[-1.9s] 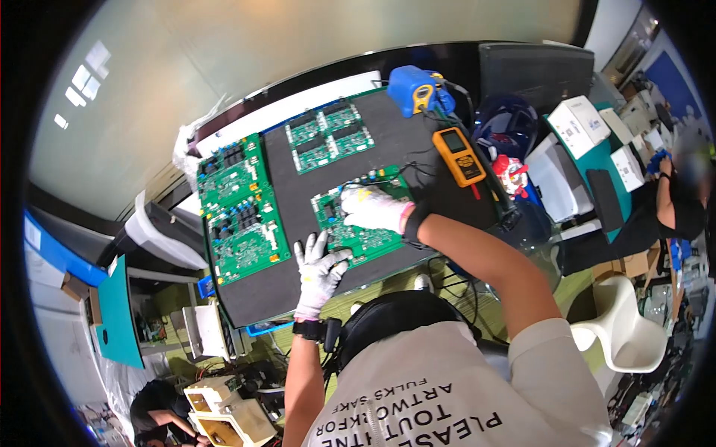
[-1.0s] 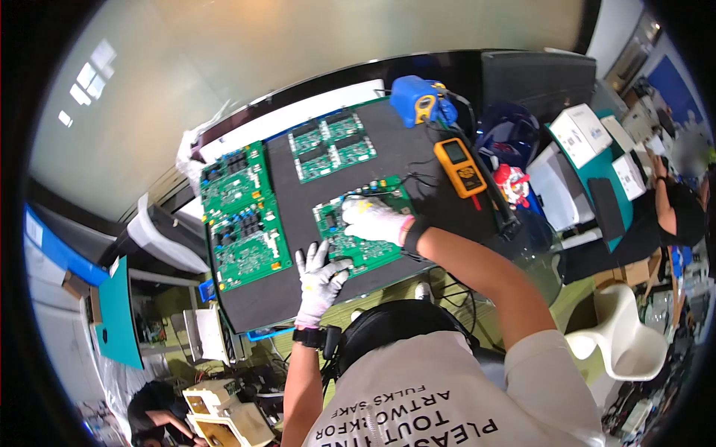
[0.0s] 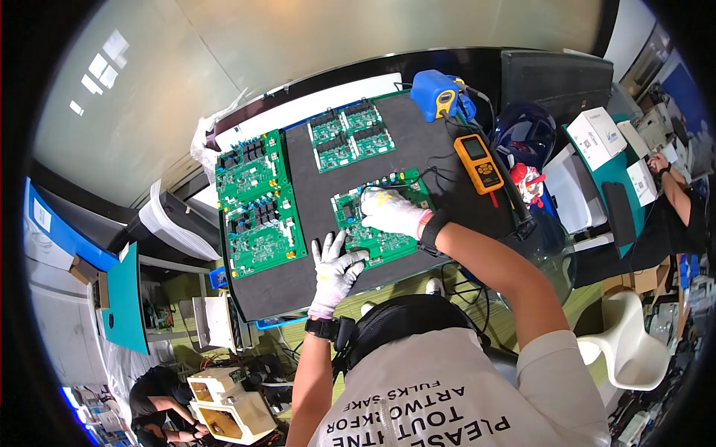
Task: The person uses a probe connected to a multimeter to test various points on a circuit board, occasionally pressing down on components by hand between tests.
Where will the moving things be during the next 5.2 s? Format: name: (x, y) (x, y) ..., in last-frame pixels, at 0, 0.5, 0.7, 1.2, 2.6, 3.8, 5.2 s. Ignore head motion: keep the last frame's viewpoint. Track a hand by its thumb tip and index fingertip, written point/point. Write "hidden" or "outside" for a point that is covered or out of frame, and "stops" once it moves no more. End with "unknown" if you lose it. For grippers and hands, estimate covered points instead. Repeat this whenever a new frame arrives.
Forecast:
black wired test probe: (361, 203) (360, 202) (361, 202) (361, 201) (358, 203) (370, 243) (370, 252)
right hand: (367, 222)/(368, 213) (367, 223)/(366, 213) (367, 223)/(367, 213) (365, 221)/(368, 213) (363, 224)/(367, 215) (367, 253)/(367, 249) (365, 264)/(364, 255)

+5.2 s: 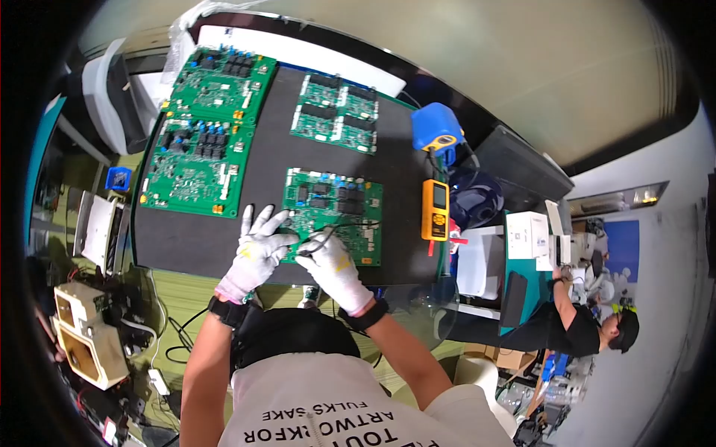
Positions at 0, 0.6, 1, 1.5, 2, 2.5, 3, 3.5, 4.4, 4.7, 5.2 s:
right hand: (301, 260)/(305, 250) (302, 256)/(305, 252) (303, 258)/(306, 250) (303, 262)/(306, 254) (302, 260)/(303, 253) (302, 259)/(303, 249) (300, 259)/(302, 249) (313, 251)/(311, 240) (318, 258)/(319, 251) stops

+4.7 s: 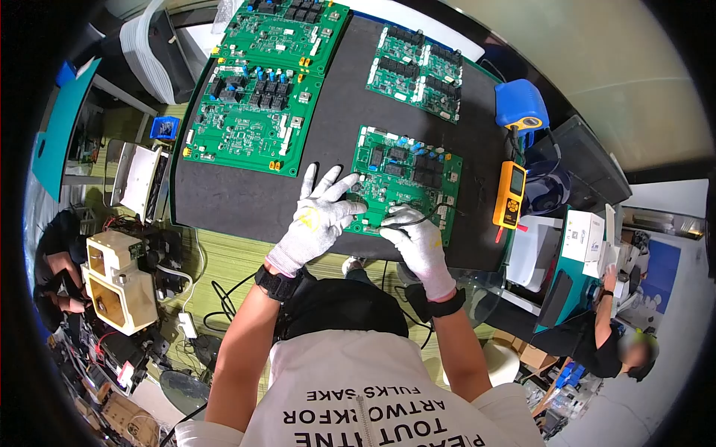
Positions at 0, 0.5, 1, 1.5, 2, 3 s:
black wired test probe: (394, 226) (395, 226) (386, 222) (385, 221) (386, 221) (472, 248)
left hand: (348, 217)/(362, 211) (349, 218)/(362, 211) (348, 217)/(362, 211) (348, 217)/(362, 211) (351, 219)/(365, 211) (371, 181)/(378, 138)
right hand: (385, 233)/(389, 226) (385, 233)/(389, 225) (378, 229)/(381, 223) (377, 230)/(381, 223) (378, 229)/(384, 223) (459, 247)/(461, 243)

